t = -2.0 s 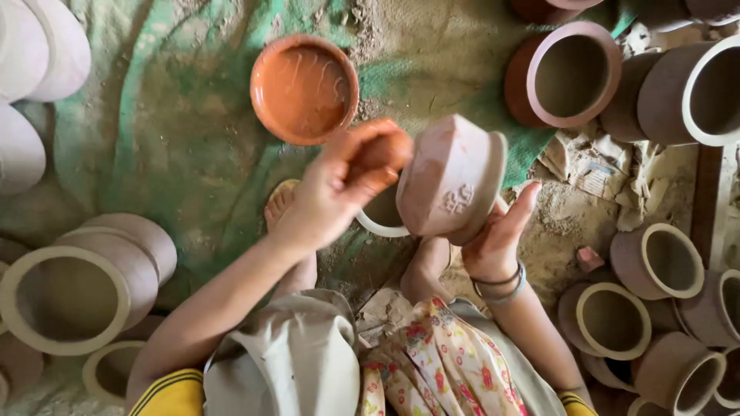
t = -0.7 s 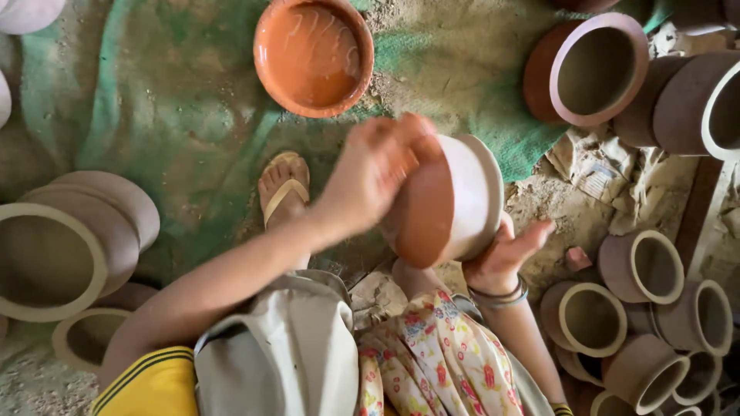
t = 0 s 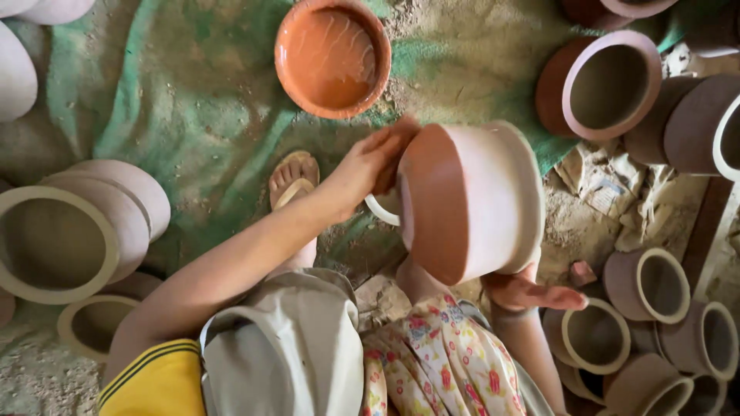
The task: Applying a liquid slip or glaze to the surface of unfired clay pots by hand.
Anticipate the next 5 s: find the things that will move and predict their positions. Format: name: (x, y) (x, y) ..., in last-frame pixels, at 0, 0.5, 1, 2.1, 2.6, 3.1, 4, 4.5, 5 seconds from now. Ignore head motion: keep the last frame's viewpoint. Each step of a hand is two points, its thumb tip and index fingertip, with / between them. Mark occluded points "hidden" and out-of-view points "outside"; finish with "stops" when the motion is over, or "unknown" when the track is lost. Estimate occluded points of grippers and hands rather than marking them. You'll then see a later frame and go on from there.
clay pot with embossed motif: (468, 202) (445, 203) (443, 200) (444, 203) (428, 190) stops
slip-soaked orange cloth: (393, 156) (408, 137) (405, 132) (424, 158) (427, 220) (422, 193) (410, 201) (425, 197) (422, 227)
left hand: (402, 137)/(419, 133) (415, 154)/(428, 120) (413, 154)/(423, 128) (431, 179)/(453, 150) (415, 231)/(443, 223) (415, 217)/(430, 186) (395, 217)/(426, 200) (409, 220)/(432, 193) (417, 234)/(436, 216)
right hand: (570, 228)/(494, 191) (542, 234)/(495, 209) (558, 235)/(483, 189) (521, 200)/(462, 180) (502, 177)/(448, 167) (498, 178)/(447, 168) (490, 184)/(449, 174) stops

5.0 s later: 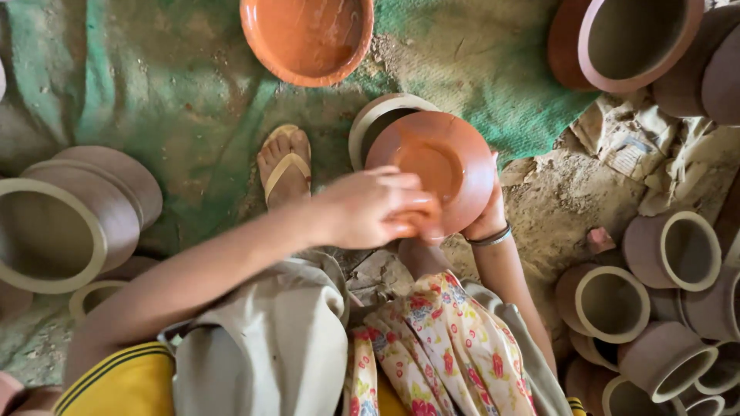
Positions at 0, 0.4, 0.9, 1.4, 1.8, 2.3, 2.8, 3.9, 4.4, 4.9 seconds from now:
clay pot with embossed motif: (430, 173) (431, 172) (426, 172) (412, 172) (411, 177) (404, 196) (411, 197) (389, 229) (408, 193) (400, 195)
slip-soaked orange cloth: (416, 216) (395, 195) (389, 124) (432, 190) (351, 226) (409, 256) (408, 235) (346, 139) (410, 270) (416, 257)
left hand: (411, 224)/(431, 203) (393, 211)/(403, 193) (399, 133)/(405, 109) (424, 216)/(444, 181) (342, 250)/(358, 220) (404, 278)/(419, 268) (406, 256)/(421, 247) (372, 142)/(382, 141) (402, 278)/(424, 264) (411, 271)/(412, 260)
right hand: (498, 155)/(452, 145) (495, 152)/(449, 144) (498, 152)/(452, 143) (479, 157)/(432, 151) (485, 162)/(443, 145) (514, 199)/(416, 178) (515, 199)/(421, 178) (533, 295)/(443, 286) (517, 208)/(425, 204) (528, 225)/(415, 189)

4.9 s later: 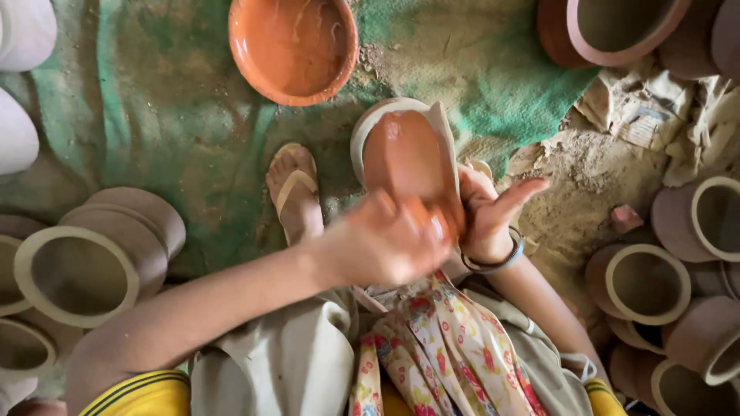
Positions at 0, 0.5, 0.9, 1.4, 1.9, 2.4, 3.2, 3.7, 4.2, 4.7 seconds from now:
clay pot with embossed motif: (414, 170) (418, 199) (407, 170) (423, 167) (421, 197) (419, 164) (416, 162) (417, 161) (408, 170) (409, 162)
slip-soaked orange cloth: (432, 223) (364, 117) (430, 215) (431, 211) (359, 114) (421, 203) (432, 226) (394, 119) (366, 161) (378, 125)
left hand: (428, 237)/(429, 227) (371, 114)/(390, 104) (427, 244)/(436, 225) (429, 220)/(421, 188) (391, 137)/(403, 118) (419, 224)/(436, 210) (428, 243)/(438, 225) (401, 144)/(411, 115) (376, 185)/(378, 158) (392, 137)/(397, 109)
right hand: (551, 181)/(430, 163) (575, 213)/(490, 249) (529, 162)/(434, 163) (545, 169)/(450, 169) (587, 246)/(471, 229) (533, 162)/(440, 168) (536, 128)/(429, 139) (525, 149)/(422, 153) (447, 148)/(396, 157) (447, 161)/(408, 167)

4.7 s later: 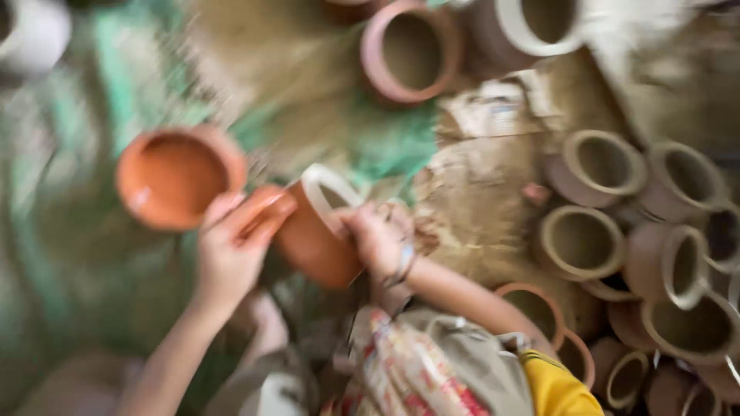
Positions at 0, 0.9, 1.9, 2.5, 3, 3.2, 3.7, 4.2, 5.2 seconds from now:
clay pot with embossed motif: (318, 228) (290, 259) (321, 222) (310, 217) (310, 217) (310, 217) (310, 217) (304, 233) (465, 10)
slip-soaked orange cloth: (261, 214) (232, 204) (333, 179) (296, 190) (304, 276) (254, 237) (325, 283) (195, 258) (190, 261)
left hand: (278, 218)/(272, 197) (243, 204)/(251, 193) (326, 198)/(334, 189) (300, 216)/(289, 196) (282, 300)/(308, 267) (243, 255)/(254, 231) (311, 304)/(318, 278) (219, 274)/(203, 245) (199, 274)/(178, 250)
right hand: (350, 215)/(327, 231) (354, 245)/(346, 256) (368, 243)/(363, 218) (394, 215)/(396, 181) (409, 205)/(410, 175) (410, 205)/(411, 177) (399, 203)/(398, 174) (326, 315)/(321, 278) (433, 58)/(462, 41)

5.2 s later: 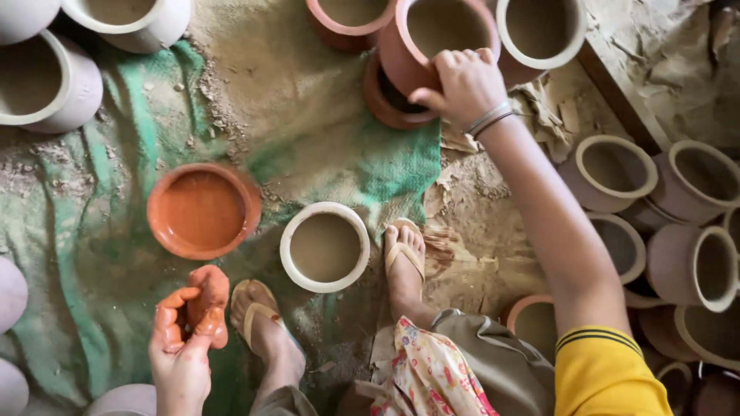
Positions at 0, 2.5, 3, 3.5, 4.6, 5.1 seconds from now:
slip-soaked orange cloth: (205, 303) hidden hidden hidden (225, 193) (224, 176)
clay pot with embossed motif: hidden hidden hidden (337, 261) (369, 212) (352, 216)
right hand: (412, 90)/(440, 70) outside/(536, 393) (487, 221)/(484, 179) (317, 188)/(297, 264) (417, 175)/(380, 194) (403, 180)/(375, 185)

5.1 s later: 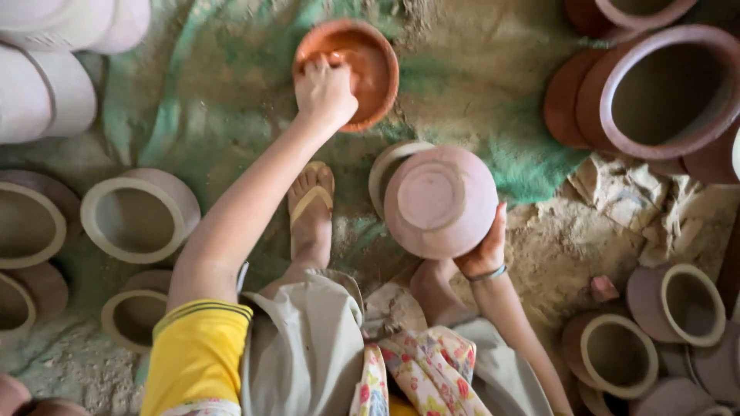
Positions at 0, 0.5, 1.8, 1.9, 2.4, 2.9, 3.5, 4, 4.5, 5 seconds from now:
slip-soaked orange cloth: (341, 69) (358, 75) (336, 87) (362, 107) (475, 235) (445, 208) (463, 216) (436, 196) (448, 212) (434, 164)
clay pot with embossed motif: (441, 202) (443, 204) (453, 201) (449, 193) (467, 198) (463, 196) (477, 200) (466, 212) (472, 216) (470, 207)
left hand: (353, 87)/(346, 80) (366, 101)/(359, 64) (356, 87)/(354, 87) (372, 93)/(371, 105) (464, 243)/(490, 226) (450, 214)/(463, 188) (452, 228)/(471, 191) (442, 209)/(454, 176) (445, 219)/(463, 196) (439, 178)/(449, 154)
right hand: (509, 205)/(470, 186) (509, 201)/(469, 183) (514, 193)/(480, 177) (524, 193)/(483, 177) (561, 230)/(497, 197) (571, 213)/(481, 206) (586, 233)/(514, 200) (575, 233)/(494, 200) (575, 243)/(508, 204) (563, 246)/(504, 203)

